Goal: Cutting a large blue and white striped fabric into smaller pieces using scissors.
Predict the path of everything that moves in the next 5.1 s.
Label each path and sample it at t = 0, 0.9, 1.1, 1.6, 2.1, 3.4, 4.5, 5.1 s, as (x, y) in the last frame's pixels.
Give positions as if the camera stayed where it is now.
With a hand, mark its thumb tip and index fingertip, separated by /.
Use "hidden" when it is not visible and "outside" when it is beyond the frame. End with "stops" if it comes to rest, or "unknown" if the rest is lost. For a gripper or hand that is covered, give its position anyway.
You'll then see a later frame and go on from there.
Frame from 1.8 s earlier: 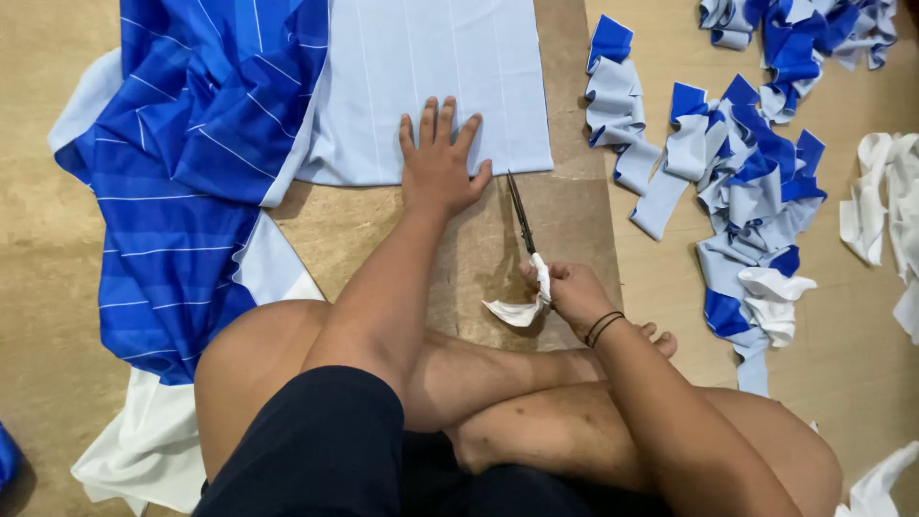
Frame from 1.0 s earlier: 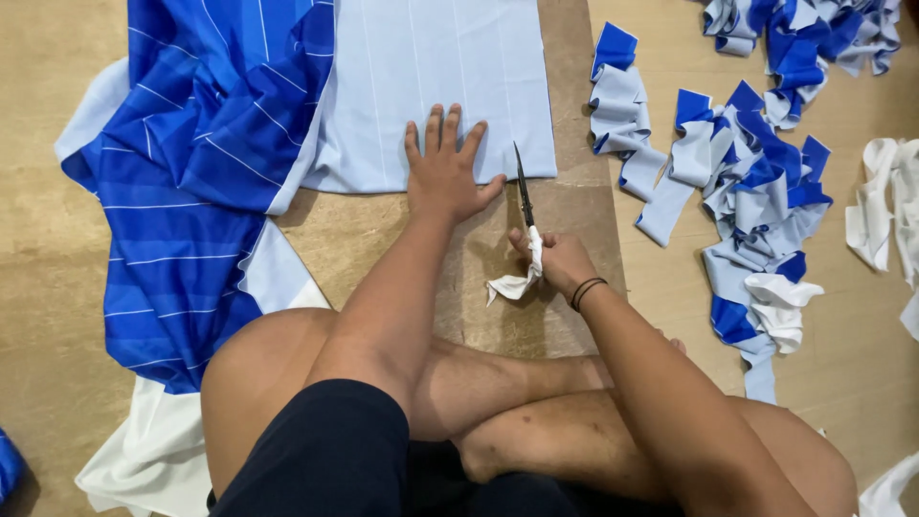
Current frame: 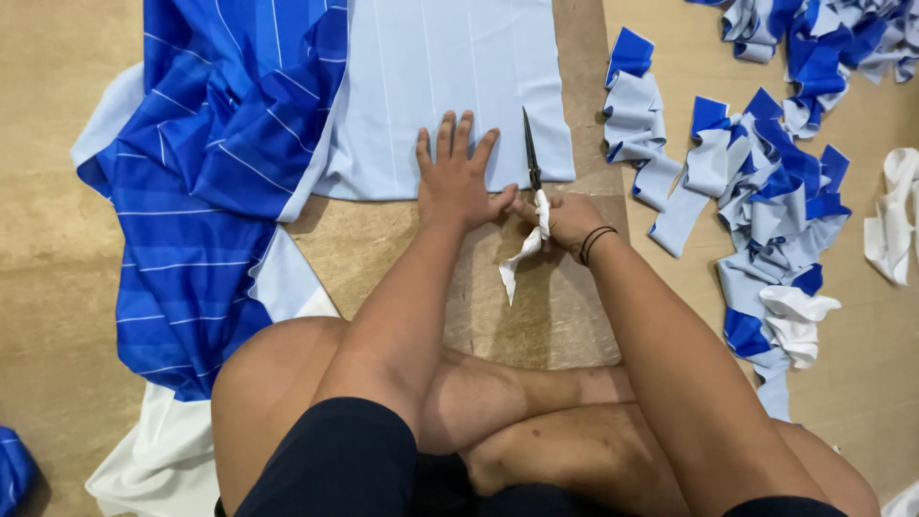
scissors with white wrapped handles: (537, 187) (530, 160) (528, 137) (525, 115) (523, 91) (507, 10) (526, 150) (560, 245)
left hand: (512, 189)/(492, 130) (509, 206)/(489, 144) (506, 207)/(490, 147) (506, 204)/(487, 145) (508, 205)/(489, 145) (507, 212)/(486, 150) (496, 214)/(480, 155) (503, 180)/(493, 136)
right hand: (516, 201)/(528, 223) (503, 169)/(517, 192) (502, 147)/(522, 185) (497, 135)/(520, 160) (502, 107)/(517, 128) (488, 21)/(507, 60) (499, 169)/(521, 202) (568, 266)/(563, 270)

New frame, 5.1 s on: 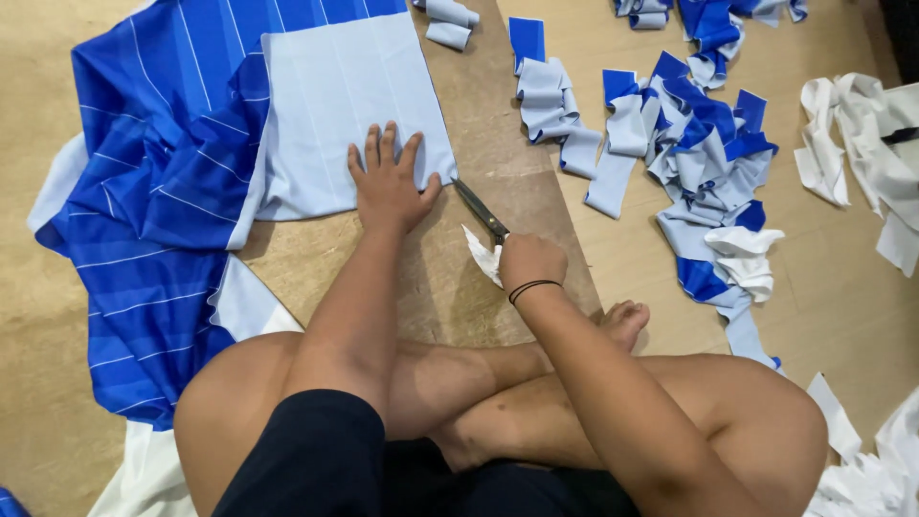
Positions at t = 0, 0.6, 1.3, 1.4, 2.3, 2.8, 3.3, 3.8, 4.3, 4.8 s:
scissors with white wrapped handles: (498, 233) (498, 254) stops
blue and pale blue fabric strip: (448, 20) (418, 13) (538, 109) (536, 105) (639, 123) hidden hidden hidden hidden hidden
ruffled blue and pale blue fabric strip: (547, 101) (547, 101) (540, 71) (547, 72) (603, 111) (586, 103) (610, 99) stops
pile of blue fabric strips: (701, 155) (701, 155) (701, 155) (701, 155) (731, 158) (727, 140) (743, 167) (742, 175) (737, 174) (742, 189)
white fabric scrap: (744, 258) (744, 258) (744, 258) (744, 258) (744, 258) (744, 258) (744, 258) (785, 319) (753, 303) (803, 331)
left hand: (436, 177)/(417, 135) (418, 211)/(395, 162) (430, 195)/(406, 149) (431, 194)/(408, 149) (425, 206)/(405, 163) (528, 181)/(526, 142) (688, 172)/(683, 128) (690, 178)/(687, 128) (685, 180)/(682, 131) (685, 185)/(692, 132)
right hand: (517, 251)/(515, 256) (415, 64)/(421, 24) (523, 159)/(535, 133) (527, 153)/(537, 133) (651, 171)/(680, 138) (642, 157)/(670, 129) (682, 187)/(704, 146) (835, 313)/(840, 316) (776, 275)/(795, 268) outside

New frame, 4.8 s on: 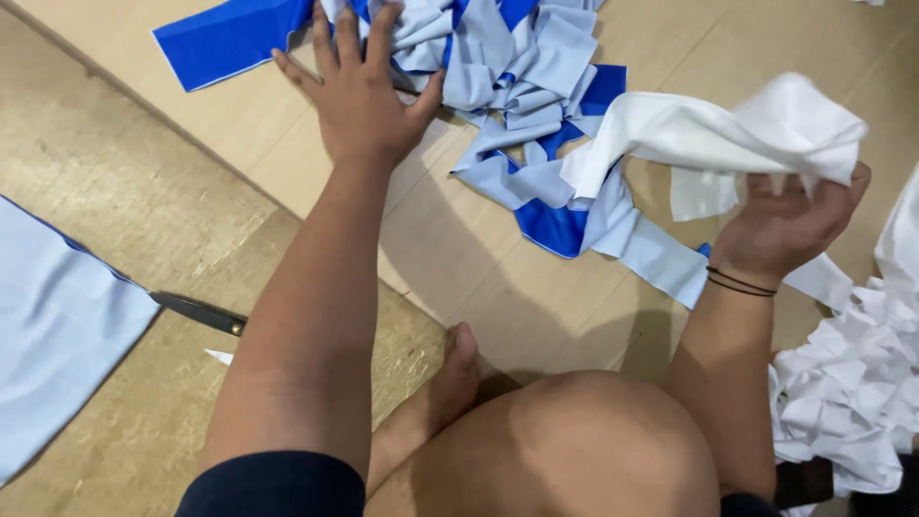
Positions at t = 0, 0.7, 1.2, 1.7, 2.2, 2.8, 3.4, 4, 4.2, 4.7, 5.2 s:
scissors with white wrapped handles: (213, 317) (213, 317) (213, 317) (213, 317) (213, 317) (213, 317) (213, 317) (213, 317) (213, 317) (213, 317) (243, 392)
large blue striped fabric: (55, 330) (55, 330) (55, 330) (55, 330) (55, 330) (55, 330) outside outside outside outside outside
ruffled blue and pale blue fabric strip: (230, 40) (230, 40) (192, 39) (145, 43) (139, 49) stops
pile of blue fabric strips: (481, 57) (482, 59) outside outside outside stops
white fabric scrap: (740, 136) (766, 154) (770, 134) stops
left hand: (437, 77)/outside (424, 77)/(374, 9) (381, 51)/outside (392, 55)/outside (353, 88)/(354, 67) (81, 436)/outside (67, 441)/outside (71, 453)/outside (85, 447)/outside (81, 455)/outside (70, 458)/outside
right hand: (846, 160)/(838, 120) (720, 181)/(788, 168) (368, 77)/outside outside (442, 121)/(517, 45) (267, 425)/(292, 332) (243, 456)/(239, 416) (176, 483)/(92, 443) (166, 491)/(77, 425) (172, 474)/(92, 417) outside/(237, 489)

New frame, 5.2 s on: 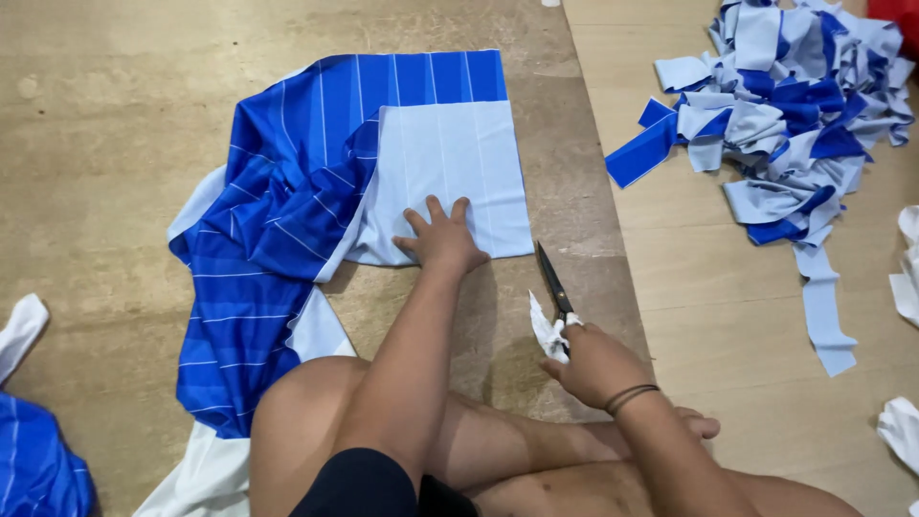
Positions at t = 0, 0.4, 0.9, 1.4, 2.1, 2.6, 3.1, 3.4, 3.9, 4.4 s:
scissors with white wrapped handles: (561, 303) (567, 302) (566, 306) (565, 328) (529, 319) (525, 298) (520, 290) (517, 281) (512, 269) (509, 246)
large blue striped fabric: (333, 213) (336, 216) (333, 216) (324, 215) (323, 230) stops
right hand: (544, 354)/(565, 336) (574, 357)/(583, 340) (561, 348)/(582, 337) (570, 377)/(578, 378) (516, 340)/(526, 363) (504, 311)/(523, 341) (493, 309)/(517, 336) (490, 295)/(514, 322) (485, 285)/(509, 312) (482, 259)/(507, 287)

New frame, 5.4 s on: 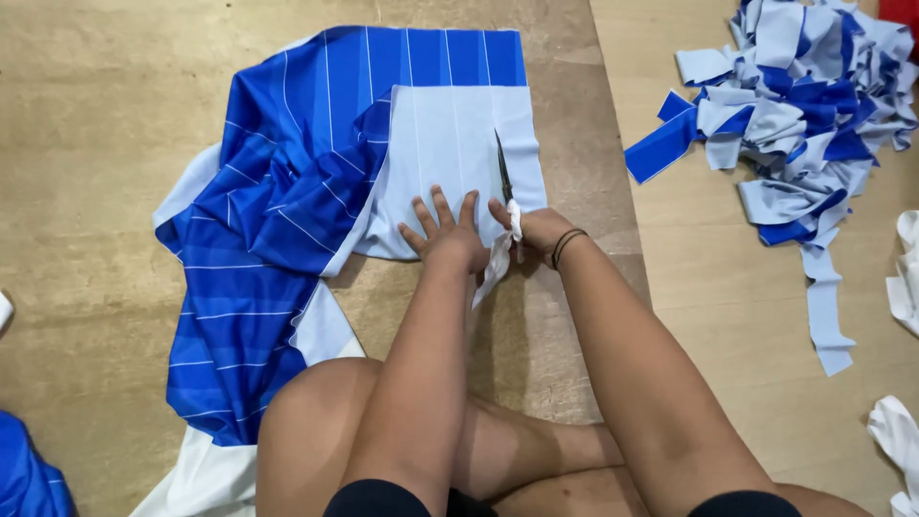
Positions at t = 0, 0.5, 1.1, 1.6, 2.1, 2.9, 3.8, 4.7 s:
scissors with white wrapped handles: (510, 198) (491, 181) (490, 135) (493, 118) (482, 104) (504, 83) (737, 485) (715, 418)
left hand: (489, 259)/(472, 190) (485, 269)/(473, 196) (499, 277)/(478, 205) (501, 278)/(482, 214) (501, 289)/(483, 221) (498, 314)/(481, 238) (524, 289)/(491, 217) (672, 266)/(658, 205)
right hand: (486, 208)/(508, 241) (483, 195)/(506, 224) (481, 169)/(510, 198) (480, 147)/(507, 179) (475, 133)/(507, 164) (477, 125)/(501, 156) (584, 380)/(581, 384) (547, 367)/(550, 362)

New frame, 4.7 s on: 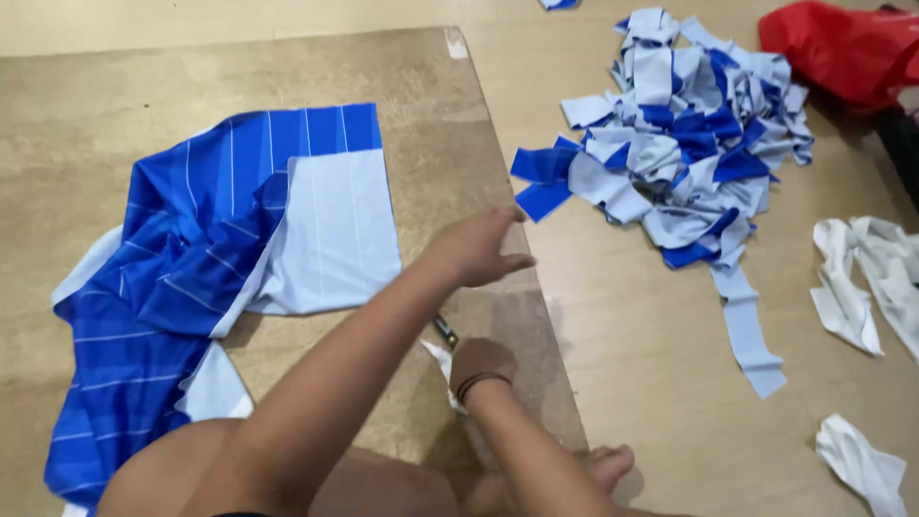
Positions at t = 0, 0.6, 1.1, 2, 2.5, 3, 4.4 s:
scissors with white wrapped handles: (449, 339) (316, 423) outside stops
large blue striped fabric: (237, 266) (219, 290) (227, 287) (112, 359) (198, 373) (172, 150) (301, 303)
left hand: (529, 268)/(519, 222) (337, 361)/(332, 321) (354, 315)/(359, 342) outside (231, 243)/(231, 250) outside/(1, 67) (232, 324)/(181, 379)
right hand: (463, 377)/(469, 373) (436, 358)/(454, 351) (375, 321)/(402, 325) (512, 240)/(527, 231) (414, 255)/(429, 239) (420, 60)/(429, 89) (405, 339)/(420, 328)

